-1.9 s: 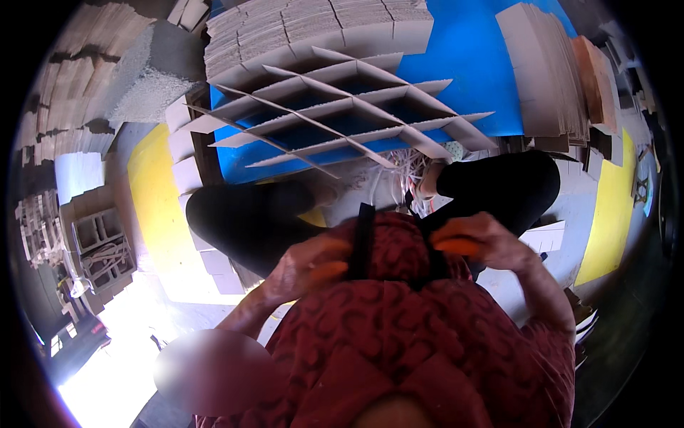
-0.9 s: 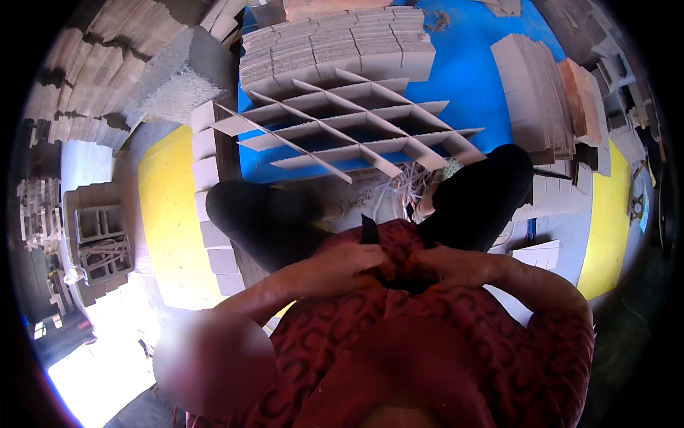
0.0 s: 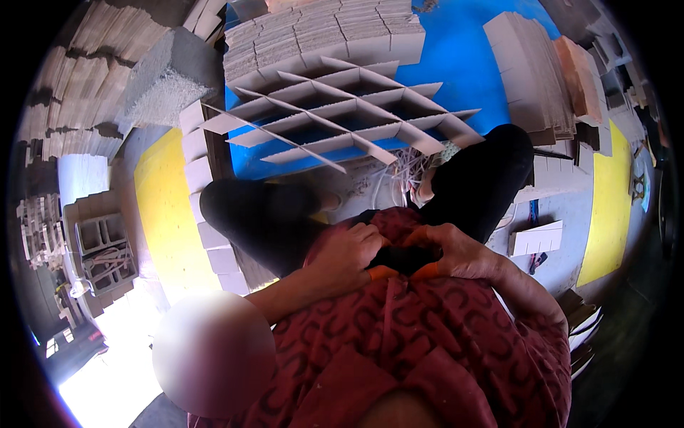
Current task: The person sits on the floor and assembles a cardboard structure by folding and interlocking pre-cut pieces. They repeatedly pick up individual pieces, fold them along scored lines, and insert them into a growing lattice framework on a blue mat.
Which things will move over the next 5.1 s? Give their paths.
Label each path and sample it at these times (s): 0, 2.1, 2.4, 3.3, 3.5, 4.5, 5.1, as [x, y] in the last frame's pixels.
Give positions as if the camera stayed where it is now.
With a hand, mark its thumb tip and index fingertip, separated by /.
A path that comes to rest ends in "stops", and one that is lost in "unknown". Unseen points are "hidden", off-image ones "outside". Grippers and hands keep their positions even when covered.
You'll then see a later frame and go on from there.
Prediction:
black buckled belt with pouch: [404, 258] [407, 264] [393, 268] [407, 265] [407, 266] stops
left hand: [392, 276]/[387, 251] [401, 280]/[397, 254] [376, 282]/[381, 257] [393, 278]/[395, 249] [397, 278]/[396, 251] [395, 279]/[400, 251] [397, 286]/[399, 259]
right hand: [417, 278]/[406, 250] [414, 280]/[413, 254] [410, 282]/[411, 253] [417, 286]/[417, 252] [416, 286]/[419, 256] [414, 283]/[411, 256] [413, 284]/[413, 260]

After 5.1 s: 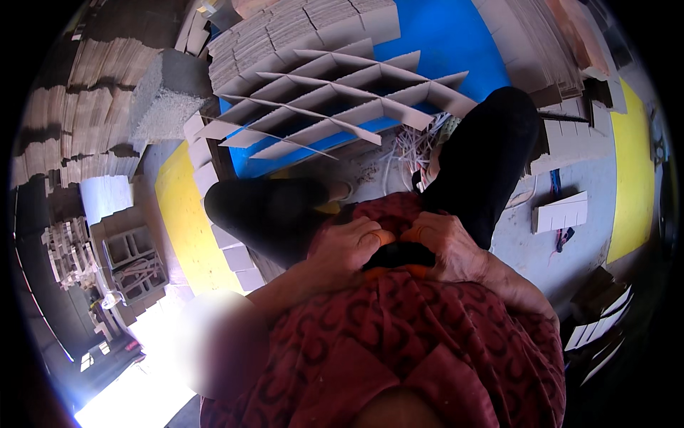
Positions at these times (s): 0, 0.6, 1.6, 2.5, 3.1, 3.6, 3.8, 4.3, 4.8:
black buckled belt with pouch: [400, 255] [397, 254] [405, 249] [395, 251] [397, 249] [396, 248] [395, 248] [386, 247] [389, 253]
left hand: [391, 272]/[389, 242] [387, 265]/[388, 241] [401, 267]/[391, 237] [381, 268]/[382, 238] [370, 258]/[372, 254] [370, 252]/[370, 244] [369, 254]/[371, 240] [372, 264]/[374, 238] [376, 269]/[374, 246]
right hand: [412, 268]/[408, 243] [412, 270]/[407, 245] [412, 263]/[405, 237] [410, 268]/[406, 240] [409, 267]/[398, 233] [410, 265]/[398, 233] [410, 266]/[402, 235] [409, 262]/[400, 229] [411, 268]/[403, 241]

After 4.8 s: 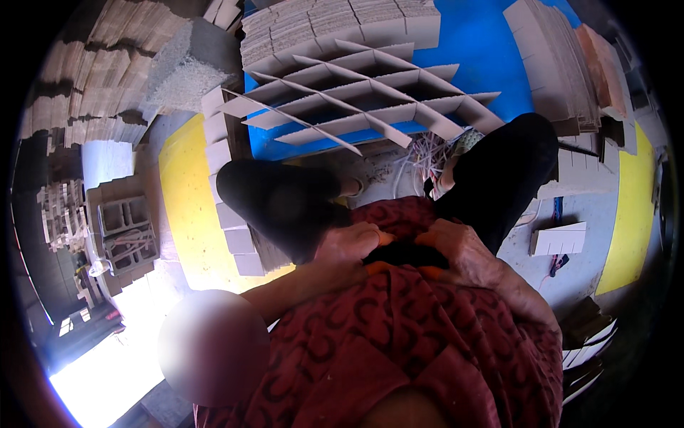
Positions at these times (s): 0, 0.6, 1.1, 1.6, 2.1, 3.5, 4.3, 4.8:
black buckled belt with pouch: [405, 254] [399, 247] [393, 189] [441, 180] hidden hidden hidden hidden
left hand: [391, 267]/[392, 244] [373, 255]/[383, 244] [389, 203]/[395, 196] [470, 194]/[470, 178] unknown
right hand: [424, 271]/[420, 243] [419, 261]/[406, 249] [432, 178]/[420, 174] [481, 108]/[461, 97] unknown

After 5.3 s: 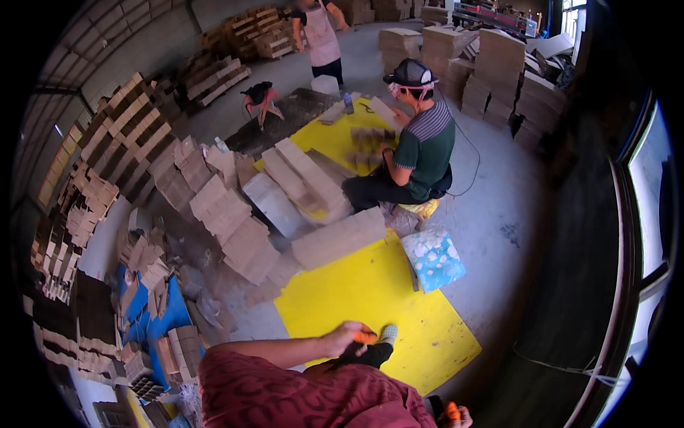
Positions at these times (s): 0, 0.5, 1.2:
black buckled belt with pouch: [436, 408] [516, 349] [489, 289]
left hand: [371, 336]/[376, 337] [326, 362]/[328, 370] [335, 396]/[321, 388]
right hand: [454, 404]/[450, 414] [568, 332]/[563, 345] [553, 235]/[530, 218]

